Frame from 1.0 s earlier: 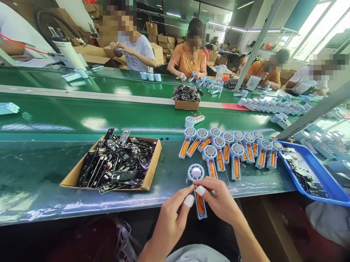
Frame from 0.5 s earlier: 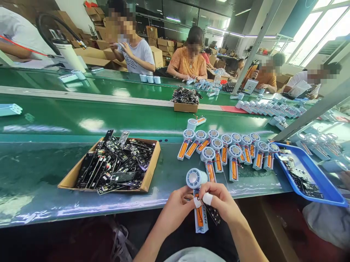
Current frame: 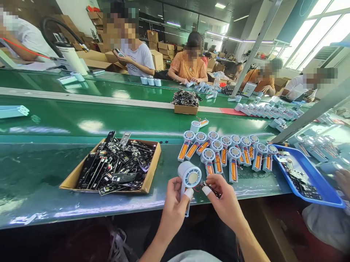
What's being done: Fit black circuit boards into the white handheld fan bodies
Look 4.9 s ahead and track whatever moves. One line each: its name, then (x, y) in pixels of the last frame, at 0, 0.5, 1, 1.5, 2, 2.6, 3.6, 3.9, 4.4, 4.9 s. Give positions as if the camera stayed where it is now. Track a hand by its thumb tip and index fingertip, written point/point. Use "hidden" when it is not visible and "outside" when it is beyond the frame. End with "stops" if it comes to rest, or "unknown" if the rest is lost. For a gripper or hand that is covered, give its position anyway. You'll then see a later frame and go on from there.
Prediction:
white handheld fan body: (188, 186) (189, 189) (193, 189) (188, 181) (183, 178) (174, 176) stops
black circuit board: (212, 190) (200, 206) (198, 197) (194, 195) (185, 184) (166, 184) stops
white handheld fan body: (209, 163) (209, 163) (209, 163) (209, 163) (209, 163) (209, 163) (214, 174) (211, 171) (210, 179) (206, 179)
black circuit board: hidden hidden hidden hidden hidden hidden hidden (199, 200) (195, 195) (189, 190)
left hand: (192, 187)/(185, 182) (181, 183)/(186, 185) (195, 193)/(188, 184) (187, 189)/(184, 182) (183, 183)/(181, 180) (139, 158)/(138, 155) unknown
right hand: (205, 188)/(204, 181) (193, 210)/(199, 223) (200, 196)/(200, 210) (197, 203)/(193, 183) (191, 204)/(185, 179) (201, 191)/(201, 175) (213, 179)/(211, 176) (215, 177)/(210, 178) (211, 184)/(207, 187) (209, 191)/(199, 189)

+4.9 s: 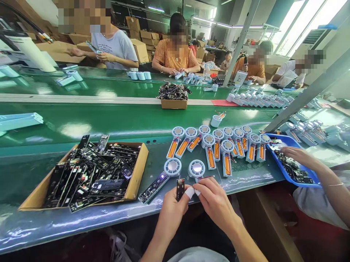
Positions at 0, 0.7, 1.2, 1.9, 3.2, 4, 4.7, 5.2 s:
white handheld fan body: (198, 178) (197, 179) (198, 179) (200, 182) (195, 183) (197, 186) (196, 186) (197, 189)
black circuit board: (180, 190) (186, 191) (186, 191) (189, 191) (182, 186) (181, 193) stops
left hand: (193, 187)/(193, 191) (185, 197)/(191, 193) (183, 198)/(191, 192) (181, 195)/(190, 190) (185, 187)/(187, 197) (182, 194)/(190, 186) (180, 195)/(185, 179) (175, 200)/(192, 188)
right hand: (202, 189)/(191, 188) (197, 189)/(191, 196) (195, 188)/(191, 195) (203, 188)/(196, 184) (191, 190)/(186, 193) (194, 184)/(185, 185) (204, 194)/(195, 198) (198, 189)/(194, 190)

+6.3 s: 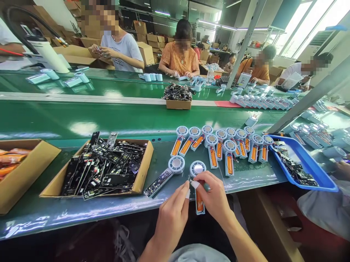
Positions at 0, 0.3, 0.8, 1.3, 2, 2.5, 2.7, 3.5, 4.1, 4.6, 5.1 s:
white handheld fan body: (168, 173) (168, 173) (168, 173) (168, 173) (168, 173) (168, 173) (168, 173) (168, 173) (168, 173) (170, 172) (178, 173)
black circuit board: (159, 183) (159, 183) (159, 183) (159, 183) (159, 183) (159, 183) (159, 183) (159, 183) (159, 183) (167, 174) (180, 179)
white handheld fan body: (199, 183) (198, 182) (198, 183) (200, 184) (195, 181) (194, 177) (197, 178) (199, 182) (194, 176) (206, 179) (191, 165)
black circuit board: (188, 183) (188, 182) (191, 187) (211, 203) (217, 185) (219, 186) (208, 188) (202, 192) (196, 190) (208, 185) (193, 172)
left hand: (183, 195)/(192, 184) (184, 197)/(194, 185) (183, 192)/(195, 188) (194, 194)/(195, 182) (192, 183)/(195, 177) (196, 183)/(196, 174) (195, 184)/(197, 176) (197, 186)/(199, 181) (193, 183)/(190, 172) (160, 179)/(166, 172) (164, 181)/(176, 184)
right hand: (196, 181)/(191, 184) (200, 184)/(193, 187) (196, 184)/(189, 186) (204, 184)/(202, 185) (212, 186)/(210, 175) (216, 187)/(210, 178) (216, 192)/(207, 192) (203, 193)/(203, 206) (202, 200)/(198, 176) (211, 197)/(202, 178) (188, 190)/(187, 184)

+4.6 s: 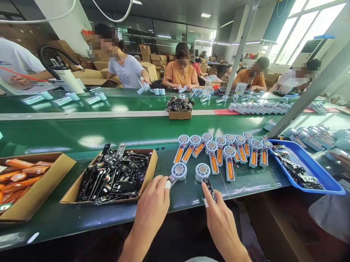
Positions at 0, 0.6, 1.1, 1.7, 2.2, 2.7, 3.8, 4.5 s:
white handheld fan body: (173, 178) (180, 178) (203, 108) (223, 121) stops
black circuit board: (171, 180) (183, 185) hidden hidden hidden hidden hidden hidden
white handheld fan body: (206, 183) (192, 171) (205, 106) (227, 120) stops
black circuit board: (210, 191) (195, 179) hidden hidden hidden hidden hidden hidden
white handheld fan body: (182, 148) (182, 148) (182, 148) (180, 148) (178, 174) (179, 174) (179, 174) (189, 189)
white handheld fan body: (191, 148) (191, 148) (191, 148) (190, 148) (194, 173) (199, 165) stops
black circuit board: hidden hidden hidden hidden hidden hidden (170, 193) (181, 195)
left hand: (164, 186)/(170, 179) (168, 187)/(179, 190) (178, 184)/(184, 189) (175, 181)/(182, 185) (127, 167)/(137, 161) (131, 150)/(139, 149) (174, 191)/(177, 190) (186, 191)/(190, 190)
right hand: (213, 203)/(204, 184) (191, 197)/(190, 191) (211, 120)/(213, 120) (182, 135)/(185, 132) (173, 170)/(171, 153) (205, 167)/(192, 159) (197, 190)/(190, 189) (191, 184)/(189, 186)

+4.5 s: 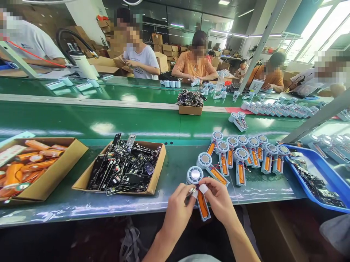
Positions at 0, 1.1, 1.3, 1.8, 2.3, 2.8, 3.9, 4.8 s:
white handheld fan body: (199, 189) (192, 185) (195, 185) (195, 184) (194, 184) (194, 184) (194, 186) (191, 188)
black circuit board: (189, 194) (180, 183) (177, 186) (180, 190) (179, 188) (184, 186) (183, 191) (178, 191)
left hand: (194, 191)/(199, 190) (191, 187)/(187, 184) (187, 190)/(186, 183) (190, 186)/(192, 189) (185, 186)/(186, 189) (183, 189)/(189, 190) (181, 196)/(183, 185) (183, 190)/(186, 194)
right hand: (201, 185)/(198, 186) (202, 199)/(188, 187) (195, 190)/(183, 191) (196, 185)/(189, 184) (196, 184)/(188, 187) (193, 183)/(188, 189) (204, 184)/(198, 183) (192, 190)/(181, 189)

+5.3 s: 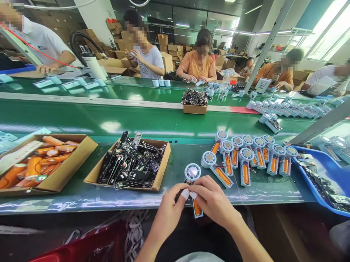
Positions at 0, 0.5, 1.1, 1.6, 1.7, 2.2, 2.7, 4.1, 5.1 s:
black circuit board: (183, 191) (184, 185) (186, 186) (182, 189) (183, 190) (183, 192) (179, 193) (209, 208) (201, 208)
left hand: (188, 189)/(193, 189) (186, 190)/(191, 191) (183, 192)/(191, 183) (181, 191)/(186, 179) (181, 192)/(185, 178) (176, 203)/(192, 186) (181, 193)/(183, 183) (190, 193)/(191, 186) (194, 187)/(191, 179)
right hand: (196, 190)/(186, 189) (195, 187)/(187, 188) (195, 183)/(189, 184) (205, 186)/(200, 178) (208, 189)/(202, 184) (195, 180)/(194, 179) (201, 182)/(191, 180) (199, 188)/(197, 188) (203, 213)/(203, 215)

